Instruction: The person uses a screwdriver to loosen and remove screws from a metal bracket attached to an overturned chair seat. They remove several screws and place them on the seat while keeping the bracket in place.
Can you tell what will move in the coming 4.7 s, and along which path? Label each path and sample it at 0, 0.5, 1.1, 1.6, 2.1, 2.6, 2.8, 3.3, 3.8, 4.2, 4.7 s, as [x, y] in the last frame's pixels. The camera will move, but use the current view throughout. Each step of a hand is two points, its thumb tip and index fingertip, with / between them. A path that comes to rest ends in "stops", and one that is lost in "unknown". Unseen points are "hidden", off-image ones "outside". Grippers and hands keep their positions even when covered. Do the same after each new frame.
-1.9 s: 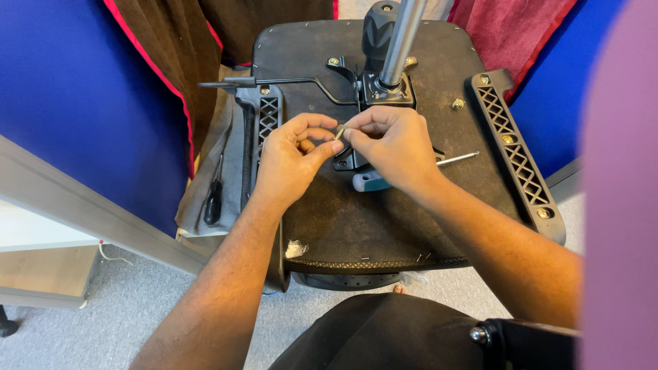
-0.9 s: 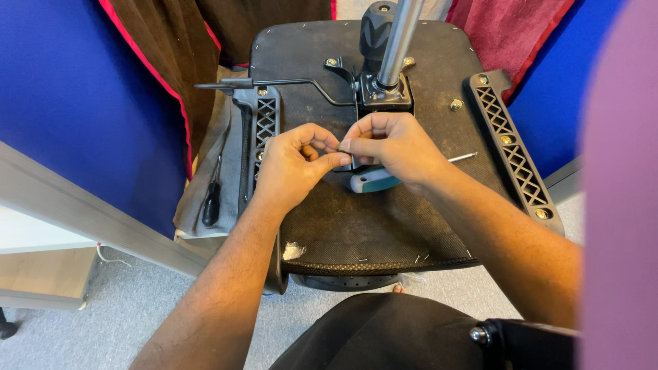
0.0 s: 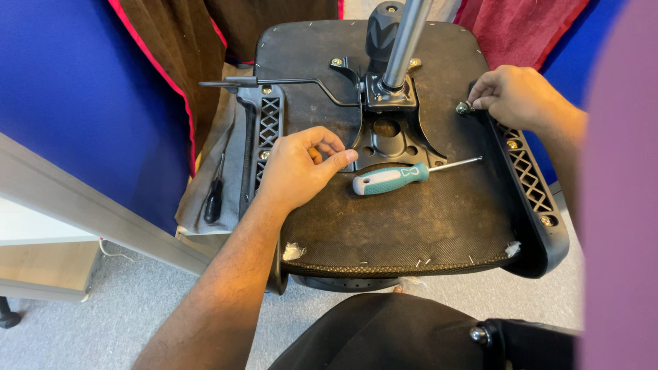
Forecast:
teal and white screwdriver: [404, 176] [404, 175] [510, 45] outside outside outside outside outside outside outside outside
right hand: [477, 103]/[474, 97] [396, 208]/[387, 164] [497, 36]/outside outside outside outside outside outside outside outside outside

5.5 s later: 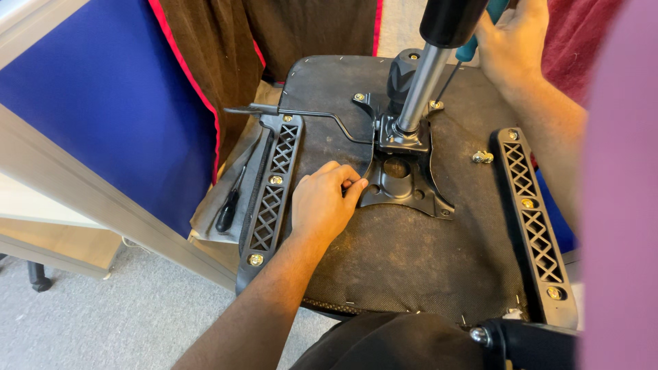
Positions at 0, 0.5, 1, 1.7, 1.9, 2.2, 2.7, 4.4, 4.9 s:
teal and white screwdriver: [471, 45] [475, 43] [474, 43] [475, 47] [478, 49] [467, 47] [440, 72] [472, 54] [468, 50]
brass screw: [436, 105] [435, 106] [436, 106] [438, 107] [439, 110] [431, 108] [422, 111] [438, 109] [440, 106]
right hand: [475, 2]/outside [491, 17]/[503, 5] [493, 21]/outside [486, 12]/[495, 8] [497, 18]/[498, 14] [482, 22]/[485, 18] [456, 28]/[461, 21] [488, 28]/[498, 31] [477, 21]/[483, 33]

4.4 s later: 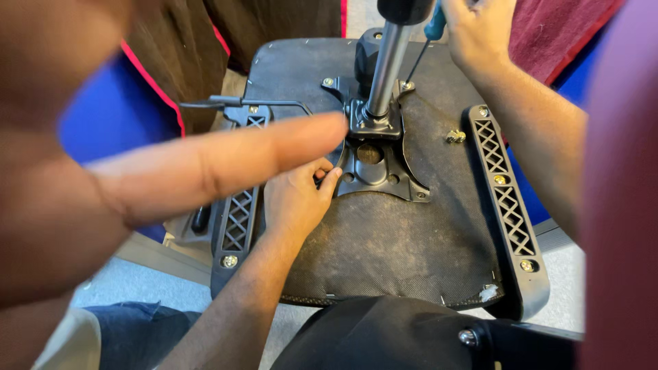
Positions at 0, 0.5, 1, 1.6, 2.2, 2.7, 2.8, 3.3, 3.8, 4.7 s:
teal and white screwdriver: [436, 25] [432, 21] hidden hidden hidden hidden hidden [438, 20] [445, 24] [449, 26]
left hand: [340, 174]/[327, 174] [343, 172]/[332, 171] [340, 171]/[330, 171] [344, 177]/[330, 180] [335, 178]/[325, 178] [342, 169]/[329, 166] [344, 167]/[331, 165] [353, 166]/[339, 166] [348, 170]/[336, 170] [348, 170]/[337, 173]
right hand: outside outside/[445, 1] unknown

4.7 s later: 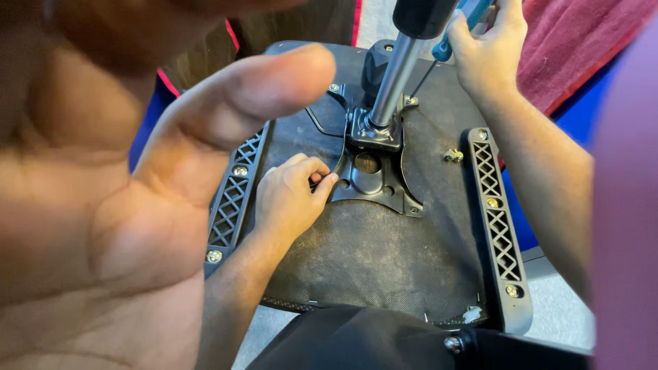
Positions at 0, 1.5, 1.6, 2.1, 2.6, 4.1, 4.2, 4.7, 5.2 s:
right hand: [461, 22]/outside [459, 11]/[468, 6] [455, 4]/[463, 7] [450, 3]/[454, 0] [462, 3]/[468, 0] [470, 8]/[470, 8] [471, 13]/[471, 10] [453, 11]/outside [465, 15]/[473, 11]

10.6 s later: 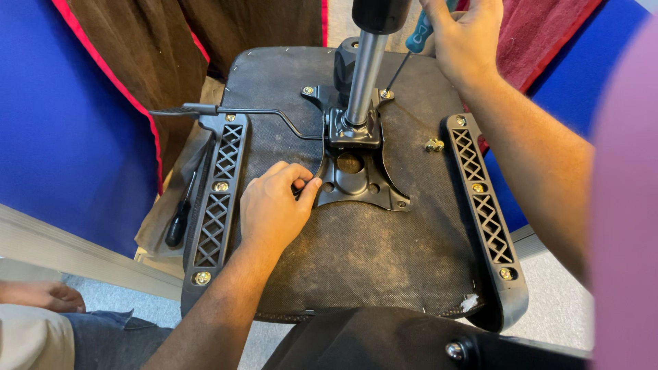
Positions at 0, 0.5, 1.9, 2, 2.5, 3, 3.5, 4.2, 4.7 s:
teal and white screwdriver: [422, 33] [420, 33] [432, 31] [439, 28] [437, 102] [414, 156] [417, 155] [410, 152] [412, 153]
left hand: [318, 181]/[307, 183] [318, 180]/[307, 182] [317, 181]/[307, 182] [318, 181]/[307, 181] [317, 179]/[307, 171] [353, 194]/[350, 188] [459, 359]/[480, 345] [475, 342]/[489, 328] [470, 343]/[505, 319]
right hand: outside outside [446, 1]/outside outside [416, 62]/[434, 32] [397, 117]/[408, 97] [400, 117]/[409, 95] [395, 119]/[402, 97] [395, 117]/[403, 95]

